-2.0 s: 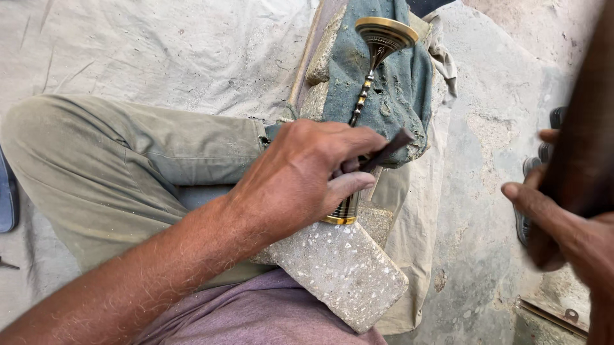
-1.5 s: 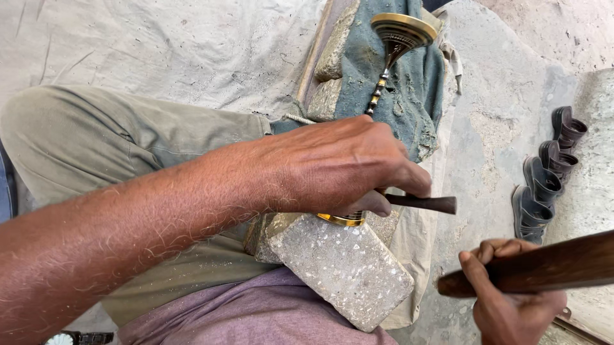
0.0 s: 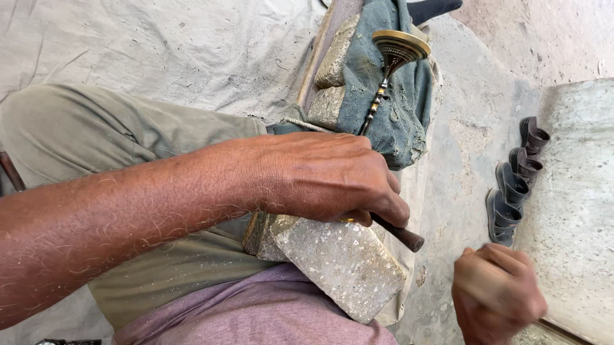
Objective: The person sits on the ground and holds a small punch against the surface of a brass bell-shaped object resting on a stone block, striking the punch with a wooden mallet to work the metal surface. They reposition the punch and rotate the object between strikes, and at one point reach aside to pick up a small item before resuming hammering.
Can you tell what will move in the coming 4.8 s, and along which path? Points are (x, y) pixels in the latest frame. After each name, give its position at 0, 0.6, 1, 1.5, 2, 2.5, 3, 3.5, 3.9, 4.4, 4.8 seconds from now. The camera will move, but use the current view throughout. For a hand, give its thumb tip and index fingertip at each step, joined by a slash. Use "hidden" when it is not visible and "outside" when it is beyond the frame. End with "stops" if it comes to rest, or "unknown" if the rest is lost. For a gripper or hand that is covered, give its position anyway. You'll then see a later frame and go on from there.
small dark metal punch: (397, 232) (338, 140) (339, 141) (315, 156) (331, 168) (368, 145) (394, 144) (389, 146) (362, 142) (337, 153) (320, 164)
flat wooden mallet stick: (491, 286) (538, 192) (537, 69) (428, 186) (386, 170) (462, 168) (493, 149) (465, 136) (480, 111) (395, 121) (446, 87)
black and gold brass goblet: (366, 125) (366, 125) (366, 125) (366, 125) (366, 134) (373, 109) stops
left hand: (370, 221)/(394, 226) (347, 173)/(337, 143) (349, 170)/(337, 141) (311, 182)/(319, 151) (325, 196)/(327, 158) (365, 175)/(374, 139) (372, 176)/(401, 130) (369, 175)/(393, 137) (355, 175)/(363, 130) (345, 183)/(334, 140) (340, 186)/(319, 155)
right hand: (463, 259)/(476, 255) (483, 208)/(510, 168) (500, 141)/(501, 103) (388, 255)/(381, 192) (384, 232)/(372, 197) (419, 220)/(426, 193) (439, 205)/(452, 188) (443, 190)/(447, 163) (447, 166)/(449, 130) (444, 133)/(424, 106) (457, 141)/(433, 117)

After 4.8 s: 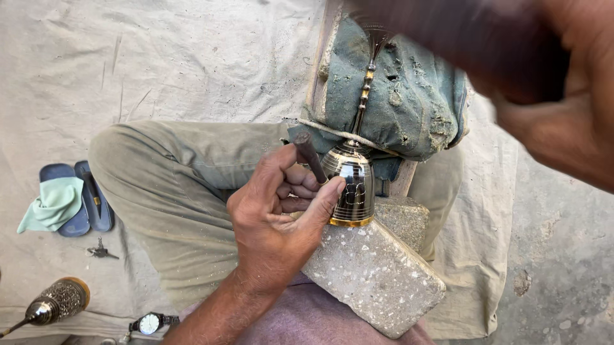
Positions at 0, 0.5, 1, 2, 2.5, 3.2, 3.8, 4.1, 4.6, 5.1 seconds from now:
small dark metal punch: (313, 162) (273, 161) (304, 164) (327, 126) (362, 130) (411, 159) (420, 199) (422, 136) (435, 137) (311, 163)
flat wooden mallet stick: (475, 38) (411, 100) (384, 148) (397, 27) (412, 67) (520, 122) (465, 208) (516, 210) (556, 210) (448, 169)
black and gold brass goblet: (359, 119) (359, 119) (344, 151) (360, 118) stops
left hand: (339, 185)/(310, 153) (314, 182)/(282, 146) (306, 188)/(307, 148) (358, 150)/(334, 134) (371, 163)/(356, 126) (392, 194)/(406, 151) (400, 214)/(428, 187) (394, 174)/(421, 119) (397, 167)/(433, 126) (308, 183)/(314, 147)
right hand: (507, 109)/(461, 82) (498, 140)/(477, 107) (388, 222)/(387, 182) (499, 88)/(486, 28) (496, 92)/(462, 54) (484, 202)/(497, 174) (453, 239)/(465, 226) (464, 227)/(485, 206) (489, 223)/(514, 201) (417, 248)/(402, 195)

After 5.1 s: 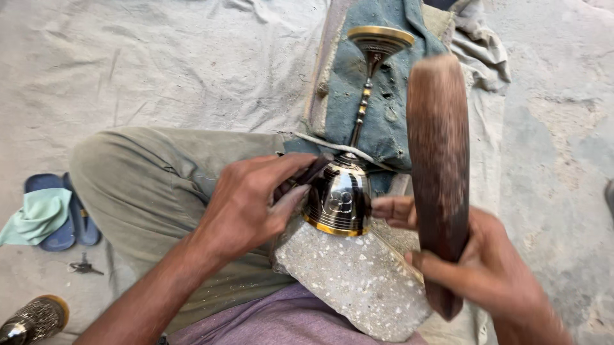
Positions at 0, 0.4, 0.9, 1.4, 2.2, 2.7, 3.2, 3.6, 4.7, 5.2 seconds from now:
small dark metal punch: (309, 174) (307, 166) (280, 161) (293, 172) (276, 158) (353, 155) (372, 161) (332, 154) (328, 147) (350, 153)
flat wooden mallet stick: (439, 182) (432, 188) (414, 169) (400, 170) (455, 167) (544, 197) (568, 117) (417, 109) (562, 196) (445, 92)
left hand: (305, 194)/(312, 159) (299, 189)/(307, 161) (288, 185)/(289, 165) (294, 198)/(296, 169) (289, 182)/(289, 156) (349, 190)/(356, 143) (353, 197)/(379, 151) (341, 186)/(329, 141) (342, 183)/(330, 153) (356, 190)/(346, 140)
right hand: (412, 258)/(396, 206) (415, 268)/(394, 200) (402, 226)/(386, 179) (394, 237)/(374, 181) (414, 229)/(410, 200) (456, 253)/(473, 209) (483, 192)/(500, 155) (506, 135)/(489, 94) (505, 194)/(531, 161) (507, 150)/(504, 102)

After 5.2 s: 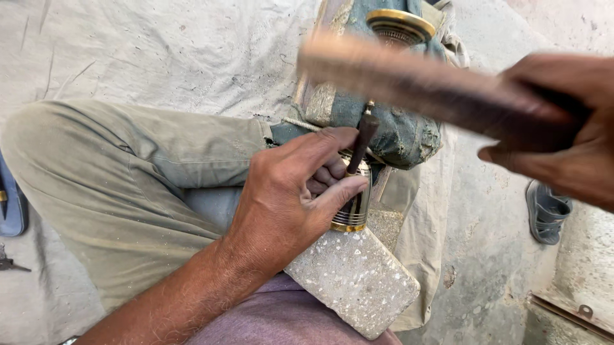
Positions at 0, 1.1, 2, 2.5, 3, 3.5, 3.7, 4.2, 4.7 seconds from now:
small dark metal punch: (360, 148) (412, 225) (414, 188) (408, 206) (386, 166) (319, 142) (348, 150) (301, 155) (346, 129)
flat wooden mallet stick: (441, 93) (522, 280) (518, 241) (565, 290) (588, 222) (506, 46) (502, 64) (536, 84) (572, 106)
left hand: (363, 187)/(356, 133) (369, 228)/(418, 219) (376, 215)/(428, 179) (366, 223)/(411, 198) (363, 198)/(387, 158) (340, 174)/(326, 139) (350, 187)/(344, 139) (332, 180)/(303, 169) (356, 163)/(351, 131)
right hand: (492, 154)/(495, 109) (462, 279)/(487, 279) (445, 278)/(466, 265) (489, 262)/(509, 261) (540, 207)/(596, 173) (482, 111)/(486, 79) (463, 119)/(463, 74) (473, 107)/(482, 68) (490, 134)/(528, 70)

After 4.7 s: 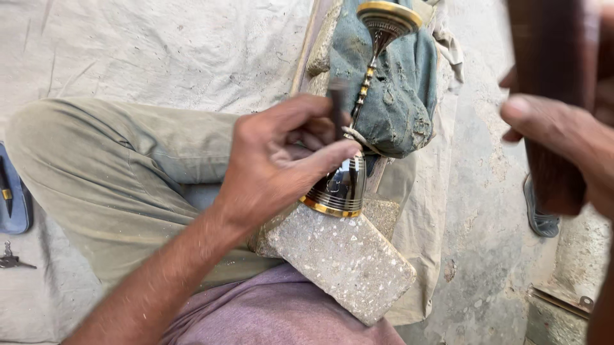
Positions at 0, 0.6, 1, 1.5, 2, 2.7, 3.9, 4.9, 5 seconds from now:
small dark metal punch: (338, 115) (415, 157) (414, 177) (394, 142) (351, 118) (347, 128) (354, 118) (413, 171) (414, 173)
flat wooden mallet stick: (555, 86) (477, 192) (471, 207) (482, 145) (475, 54) (435, 102) (529, 44) (473, 186) (515, 206)
left hand: (349, 148)/(343, 117) (386, 187)/(429, 148) (379, 198)/(422, 175) (381, 173)/(409, 131) (350, 157)/(351, 112) (351, 159)/(347, 117) (358, 157)/(349, 117) (378, 170)/(406, 162) (385, 189)/(413, 165)
right hand: (478, 117)/(513, 55) (441, 226)/(455, 209) (456, 214)/(468, 207) (469, 188)/(482, 165) (474, 121)/(472, 79) (487, 131)/(499, 84) (473, 88)/(472, 58) (444, 216)/(460, 205) (440, 215)/(456, 210)

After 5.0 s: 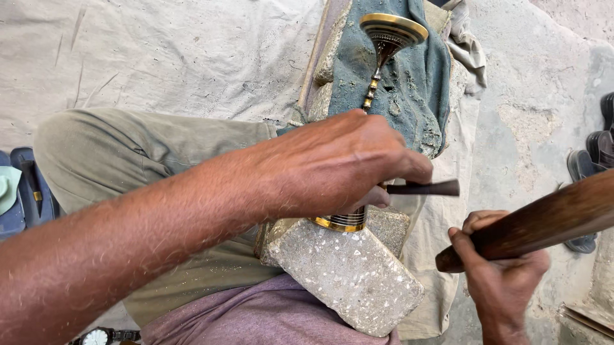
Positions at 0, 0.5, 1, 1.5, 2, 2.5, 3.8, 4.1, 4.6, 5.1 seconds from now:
small dark metal punch: (420, 189) (412, 214) (352, 139) (314, 155) (373, 147) (390, 153) (415, 219) (407, 236) (332, 167) (325, 139)
flat wooden mallet stick: (537, 224) (491, 247) (573, 224) (443, 76) (512, 75) (596, 144) (566, 271) (484, 261) (400, 163) (482, 131)
black and gold brass goblet: (366, 105) (366, 105) (366, 105) (366, 105) (366, 105) (366, 105) (366, 105) (366, 105) (361, 125) (361, 126)
left hand: (389, 205)/(420, 180) (374, 226)/(418, 212) (357, 179)/(354, 140) (348, 177)/(319, 170) (371, 184)/(364, 142) (379, 192)/(384, 155) (376, 226)/(413, 215) (365, 221)/(387, 230) (321, 201)/(328, 165) (350, 168)/(333, 151)
right hand: (454, 230)/(472, 225) (471, 243)/(485, 243) (490, 224)/(514, 218) (527, 129)/(535, 91) (525, 140)/(529, 105) (517, 177)/(543, 150) (480, 246)/(499, 243) (471, 241)/(493, 241) (389, 232)/(388, 212) (438, 201)/(452, 162)

